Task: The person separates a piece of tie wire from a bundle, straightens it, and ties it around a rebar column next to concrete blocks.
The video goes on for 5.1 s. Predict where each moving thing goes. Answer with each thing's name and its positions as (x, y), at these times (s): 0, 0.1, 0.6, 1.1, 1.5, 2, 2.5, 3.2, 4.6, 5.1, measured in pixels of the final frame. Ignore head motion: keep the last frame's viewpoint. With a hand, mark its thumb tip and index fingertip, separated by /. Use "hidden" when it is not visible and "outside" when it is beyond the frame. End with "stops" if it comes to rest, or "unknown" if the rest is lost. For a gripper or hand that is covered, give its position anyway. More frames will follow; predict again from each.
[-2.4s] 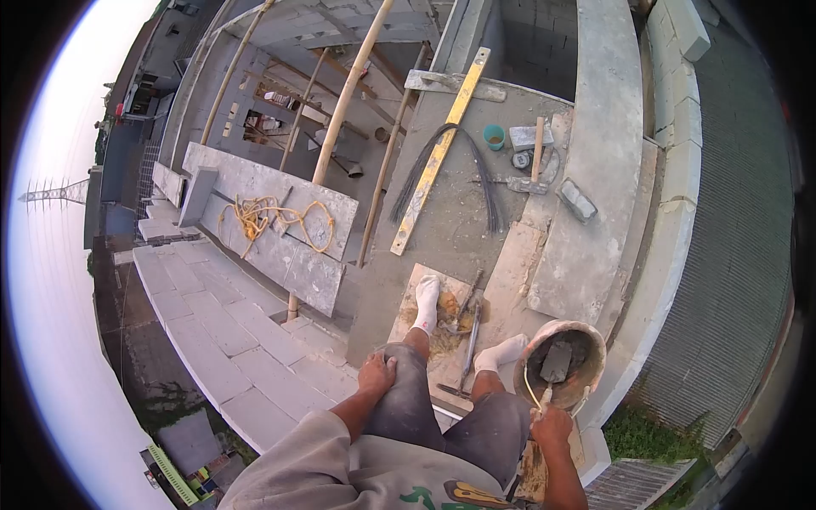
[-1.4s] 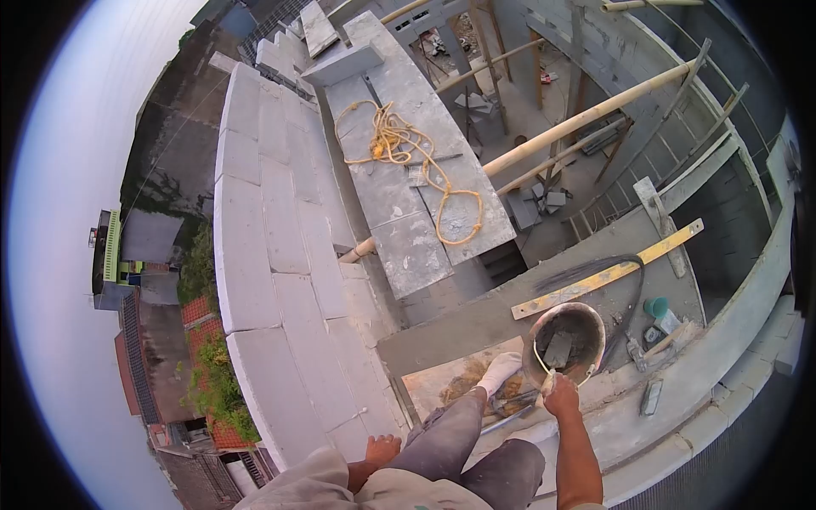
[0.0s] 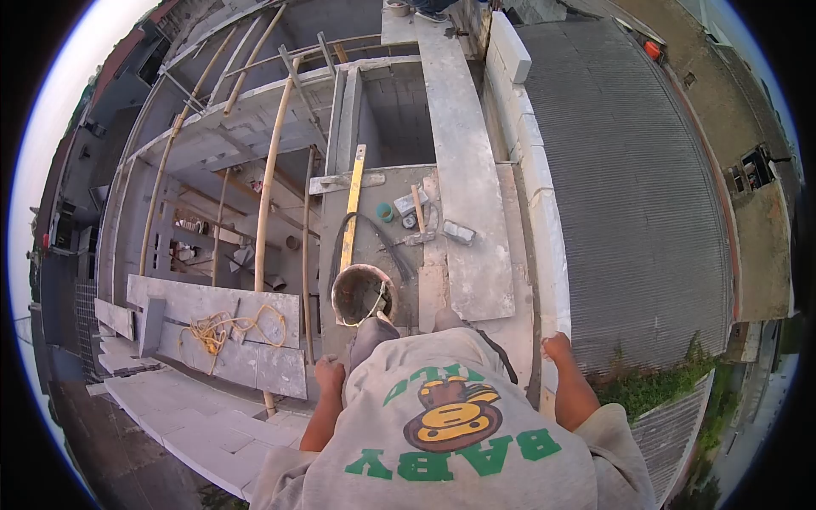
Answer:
thin piece of tie wire: hidden hidden hidden hidden hidden hidden (347, 216) (346, 217) (218, 122) (235, 168)
left hand: (337, 363)/(334, 358) (339, 355)/(336, 355) (299, 332)/(295, 331) (292, 332)/(294, 334) (300, 331)/(303, 335) (371, 309)/(379, 313) (384, 289)/(396, 293) (388, 288)/(398, 292) (296, 274)/(308, 277) (212, 172)/(229, 164)
right hand: (541, 341)/(543, 346) (536, 349)/(536, 353) (489, 337)/(486, 339) (480, 363)/(475, 365) (472, 281)/(468, 285) (392, 208)/(395, 206) (351, 215)/(348, 210) (348, 218)/(347, 213) (213, 118)/(217, 115) (243, 164)/(248, 162)

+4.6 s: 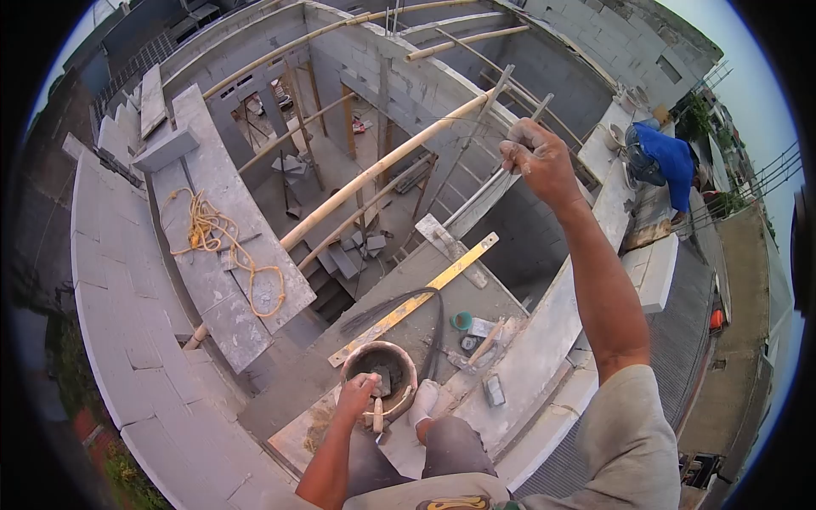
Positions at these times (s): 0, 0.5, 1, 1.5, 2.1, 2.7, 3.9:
thin piece of tie wire: (505, 159) (524, 365) (517, 415) (464, 405) (261, 400) (295, 418) (350, 391)
left hand: (374, 376)/(380, 381) (513, 368)/(511, 323) (512, 417)/(508, 392) (416, 412)/(426, 410) (262, 411)/(272, 416) (297, 430)/(305, 439) (322, 402)/(334, 399)
right hand: (505, 145)/(515, 150) (533, 367)/(540, 368) (517, 425)/(528, 419) (507, 417)/(513, 407) (451, 326)/(455, 322) (432, 287)/(432, 286) (361, 383)/(368, 383)

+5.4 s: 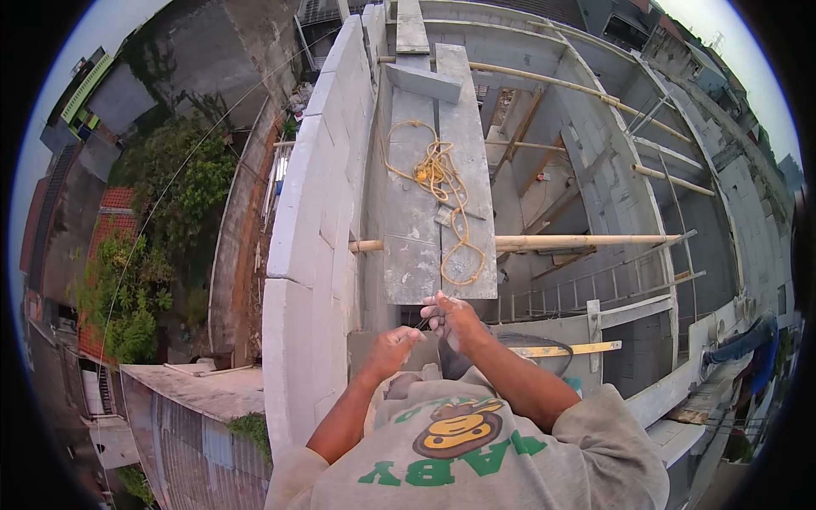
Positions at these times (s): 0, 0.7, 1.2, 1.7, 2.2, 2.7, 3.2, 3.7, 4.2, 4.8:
thin piece of tie wire: (422, 324) (421, 122) (445, 70) (453, 40) (436, 10) outside outside outside outside outside
left hand: (417, 332)/(421, 341) (408, 126)/(412, 136) (426, 80)/(430, 87) (423, 41)/(426, 53) (421, 24)/(422, 32) (416, 3)/(418, 6) (401, 2)/(403, 5) outside/(398, 2) outside outside
right hand: (439, 293)/(427, 303) (441, 109)/(439, 110) (466, 56)/(464, 57) (486, 33)/(485, 33) outside outside outside outside outside outside

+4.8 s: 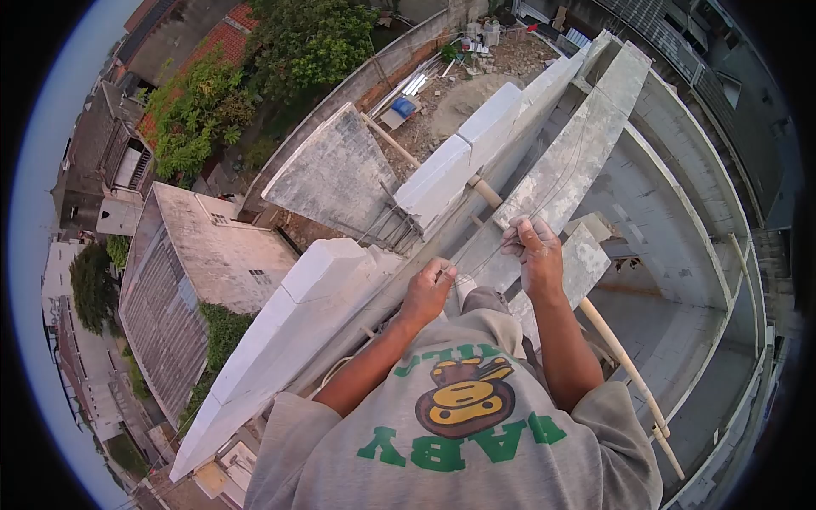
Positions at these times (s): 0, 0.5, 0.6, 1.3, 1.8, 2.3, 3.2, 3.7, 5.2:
thin piece of tie wire: (491, 255) (580, 235) (594, 218) (414, 285) (386, 296) (425, 265) (419, 271) (419, 275) (415, 265)
thin grey concrete block: (430, 304) (430, 304) (430, 304) (430, 304) (430, 304) (430, 304) (430, 304) (439, 294) (431, 286)
left hand: (454, 271)/(450, 272) (436, 277)/(432, 278) (426, 277)/(423, 280) (409, 291)/(409, 293) (390, 293)/(390, 296) (430, 261)/(430, 266) (422, 269)/(422, 272) (424, 271)/(424, 275) (416, 267)/(414, 268)
right hand: (525, 222)/(513, 224) (731, 155)/(720, 143) (773, 180)/(765, 164) (469, 300)/(471, 295) (593, 279)/(594, 278) (536, 253)/(536, 252) (486, 233)/(491, 227) (432, 282)/(440, 264) (431, 254)/(428, 244)

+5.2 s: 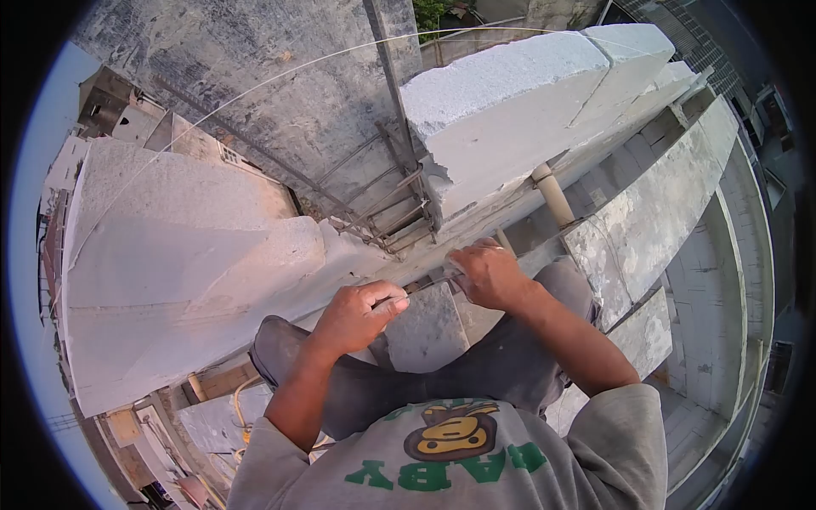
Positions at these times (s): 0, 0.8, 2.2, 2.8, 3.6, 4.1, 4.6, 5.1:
thin piece of tie wire: (403, 297) (423, 315) (407, 365) (369, 361) (287, 394) (259, 414) (286, 375) (177, 391)
thin grey concrete block: (426, 329) (404, 325) stops
left hand: (403, 304)/(400, 302) (438, 309)/(431, 302) (394, 375)/(394, 370) (370, 372)/(368, 369) (272, 411)/(258, 408) (228, 422)/(228, 413) (252, 386)/(268, 391) (253, 404)/(271, 409)
right hand: (450, 277)/(451, 252) (485, 285)/(476, 275) (424, 371)/(425, 368) (380, 345)/(387, 333) (333, 379)/(330, 375) (313, 400)/(309, 399) (326, 362)/(323, 358) (307, 363)/(310, 357)

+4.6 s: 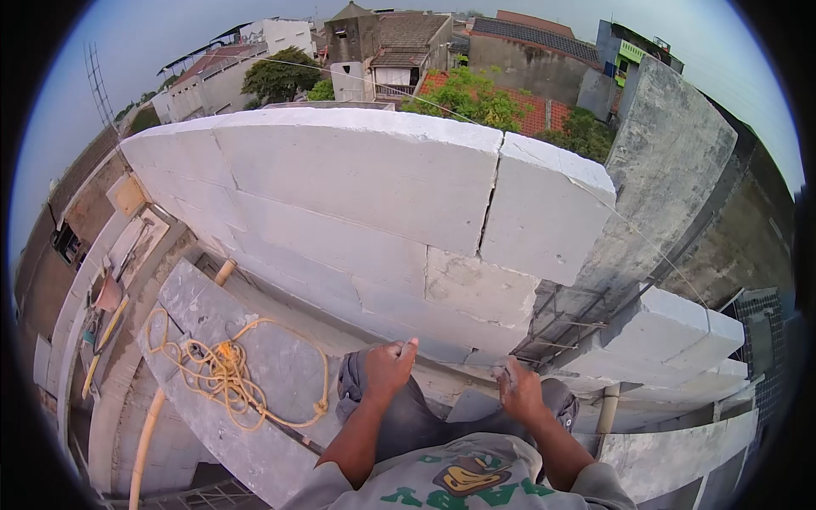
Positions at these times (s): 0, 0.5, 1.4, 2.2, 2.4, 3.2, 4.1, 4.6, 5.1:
thin piece of tie wire: (453, 360) (328, 268) (416, 360) (420, 398) (446, 376) (468, 397) (499, 394) (501, 400) (450, 408)
left hand: (414, 341)/(405, 356) (383, 350)/(381, 367) (359, 350)/(366, 352) (350, 351)/(348, 347) (338, 347)/(337, 343) (336, 340)/(336, 336) (332, 337)/(333, 335) (326, 335)/(316, 335) (297, 351)/(294, 347)
right hand: (498, 375)/(498, 371) (461, 368)/(461, 366) (474, 363)/(474, 370) (505, 439)/(504, 442) (553, 382)/(549, 396) (562, 428)/(565, 420) (623, 417)/(617, 423) (632, 426)/(628, 432) (626, 427)/(624, 438)

